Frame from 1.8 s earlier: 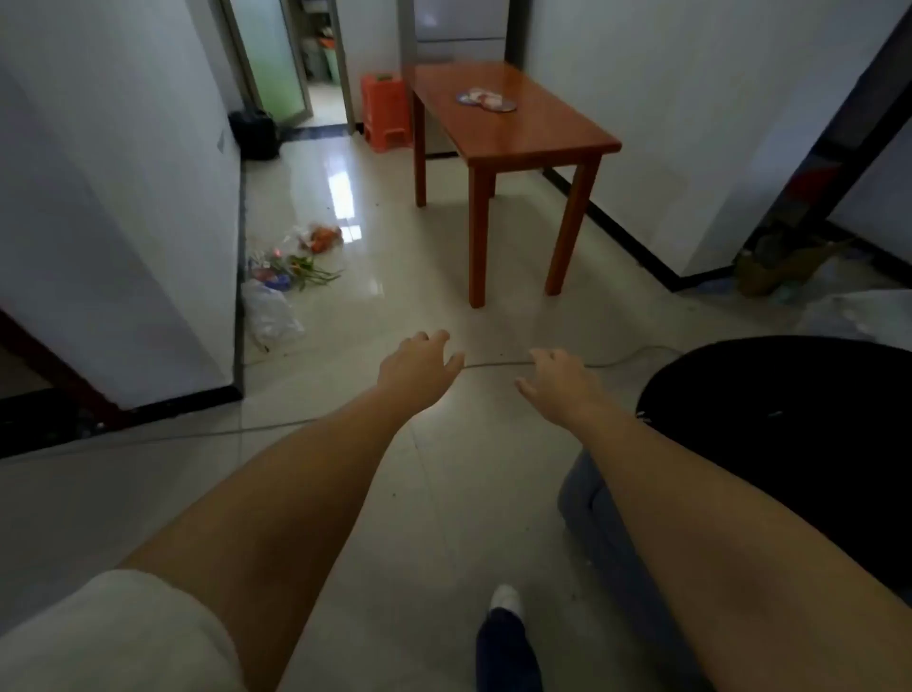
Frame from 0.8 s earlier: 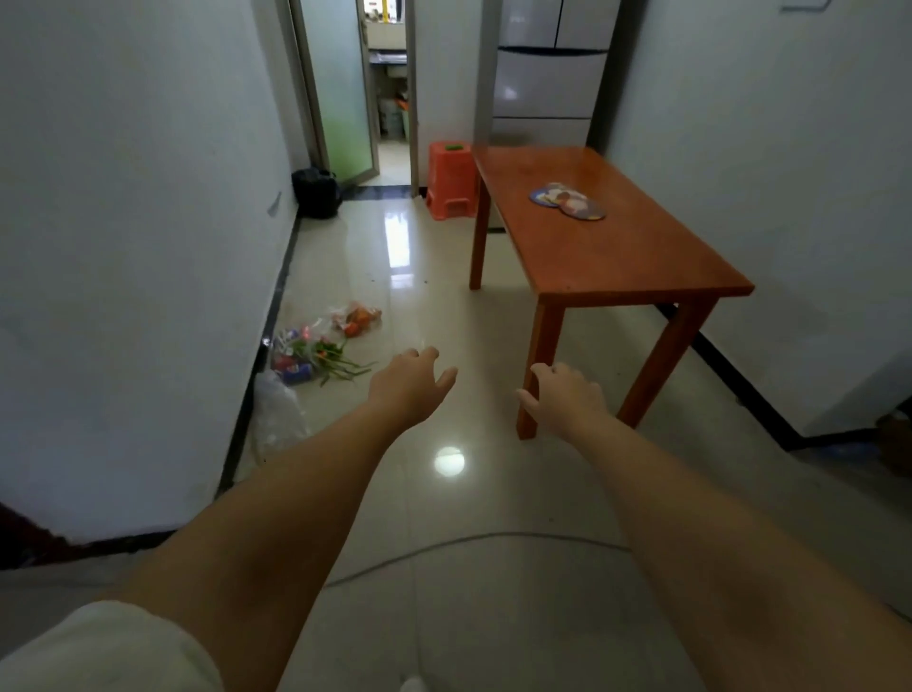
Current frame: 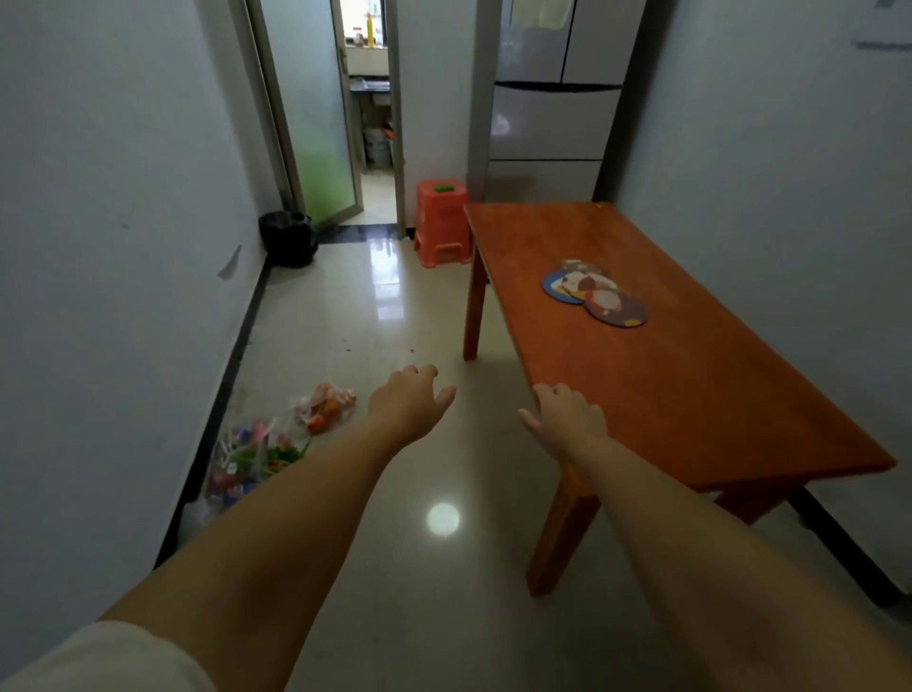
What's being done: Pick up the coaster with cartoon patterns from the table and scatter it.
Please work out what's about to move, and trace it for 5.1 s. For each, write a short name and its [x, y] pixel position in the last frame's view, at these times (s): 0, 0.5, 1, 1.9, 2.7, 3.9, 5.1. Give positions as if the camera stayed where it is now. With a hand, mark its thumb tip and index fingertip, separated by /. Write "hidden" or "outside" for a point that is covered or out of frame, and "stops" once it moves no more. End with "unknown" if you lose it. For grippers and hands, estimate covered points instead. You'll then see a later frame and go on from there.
purple coaster with bear and balloon: [616, 308] [616, 308] [616, 308] [616, 308] [603, 280] [514, 231] [512, 236]
left hand: [453, 385]/[430, 370] [447, 274]/[434, 267] [515, 242]/[509, 240] [608, 295]/[612, 296] [591, 266]/[586, 252] [509, 224]/[506, 214] [577, 249]/[576, 253]
right hand: [519, 408]/[537, 393] [497, 292]/[512, 289] [550, 267]/[568, 267] [636, 326]/[653, 339] [629, 295]/[630, 295] [532, 235]/[531, 238] [593, 275]/[600, 285]

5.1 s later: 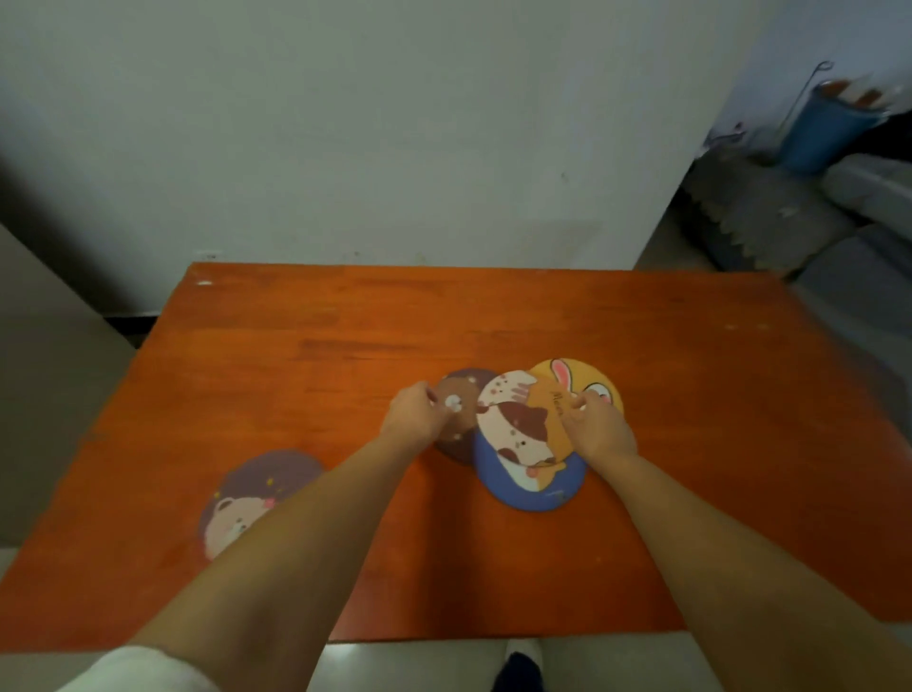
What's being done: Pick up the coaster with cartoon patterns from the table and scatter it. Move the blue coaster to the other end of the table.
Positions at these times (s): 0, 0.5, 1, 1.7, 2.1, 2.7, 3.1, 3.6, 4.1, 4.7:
orange Meow cat coaster: [523, 417] [531, 416] [578, 401] [720, 503] [709, 507] stops
blue shiba dog coaster: [530, 472] [530, 472] [530, 472] [530, 472] [530, 472] [530, 472] [530, 455] [649, 430] outside outside
left hand: [450, 400]/[434, 403] [479, 413]/[472, 425] [523, 390]/[522, 395] [652, 480]/[658, 492] [646, 488]/[620, 475] [463, 438]/[452, 439] [473, 444]/[474, 449] [587, 404]/[585, 410] [881, 478]/[906, 494] outside
right hand: [562, 410]/[571, 406] [568, 408]/[579, 414] [618, 388]/[618, 391] [753, 483]/[759, 491] [738, 494]/[751, 488] [598, 441]/[600, 445] [578, 448]/[594, 450] [692, 425]/[698, 434] outside outside

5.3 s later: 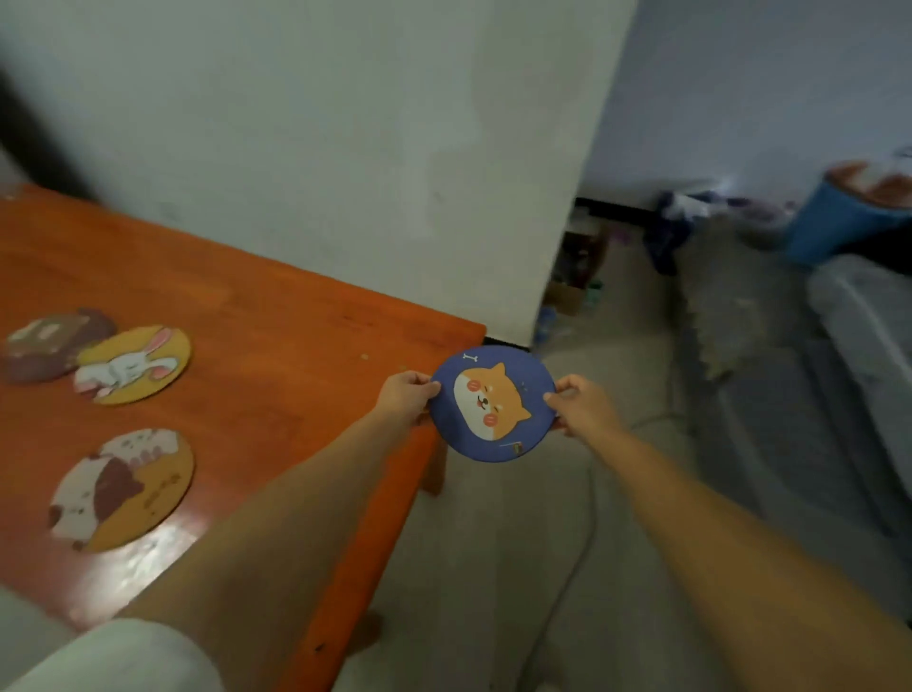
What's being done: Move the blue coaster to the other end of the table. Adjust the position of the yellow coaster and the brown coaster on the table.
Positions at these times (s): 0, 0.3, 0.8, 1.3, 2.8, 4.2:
blue shiba dog coaster: [493, 402] [438, 401] [350, 417] [345, 445] stops
left hand: [439, 384]/[437, 393] [384, 407]/[388, 413] [305, 445]/[302, 449] [302, 487]/[298, 484] [323, 223]/[325, 234] [159, 379]/[168, 411]
right hand: [544, 395]/[552, 400] [476, 373]/[482, 375] [375, 378]/[380, 374] [365, 411]/[371, 397] [351, 187]/[353, 192] [125, 346]/[135, 334]

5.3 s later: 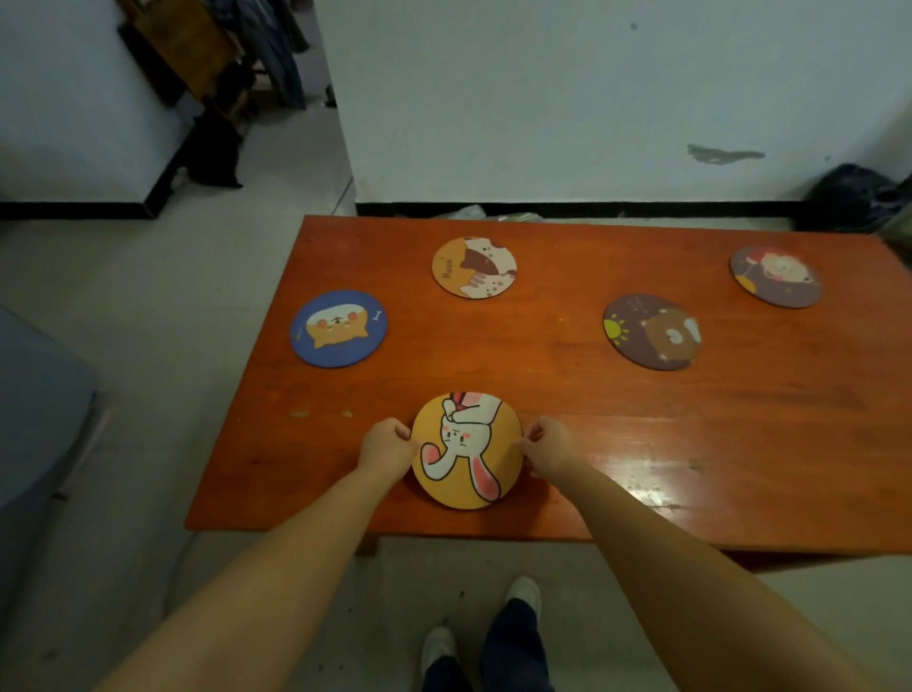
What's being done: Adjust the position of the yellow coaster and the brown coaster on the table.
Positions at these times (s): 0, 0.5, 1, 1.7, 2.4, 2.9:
brown bear coaster with sun: [651, 331] [651, 331] [651, 331] [642, 339] [738, 337] [886, 431]
left hand: [415, 440]/[412, 441] [424, 443]/[409, 424] [563, 346]/[555, 339] [613, 328]/[587, 319] [688, 319]/[697, 318] [825, 416]/[850, 412]
right hand: [516, 441]/[528, 442] [520, 444]/[533, 442] [676, 371]/[681, 376] [680, 328]/[684, 325] [786, 323]/[785, 324] outside

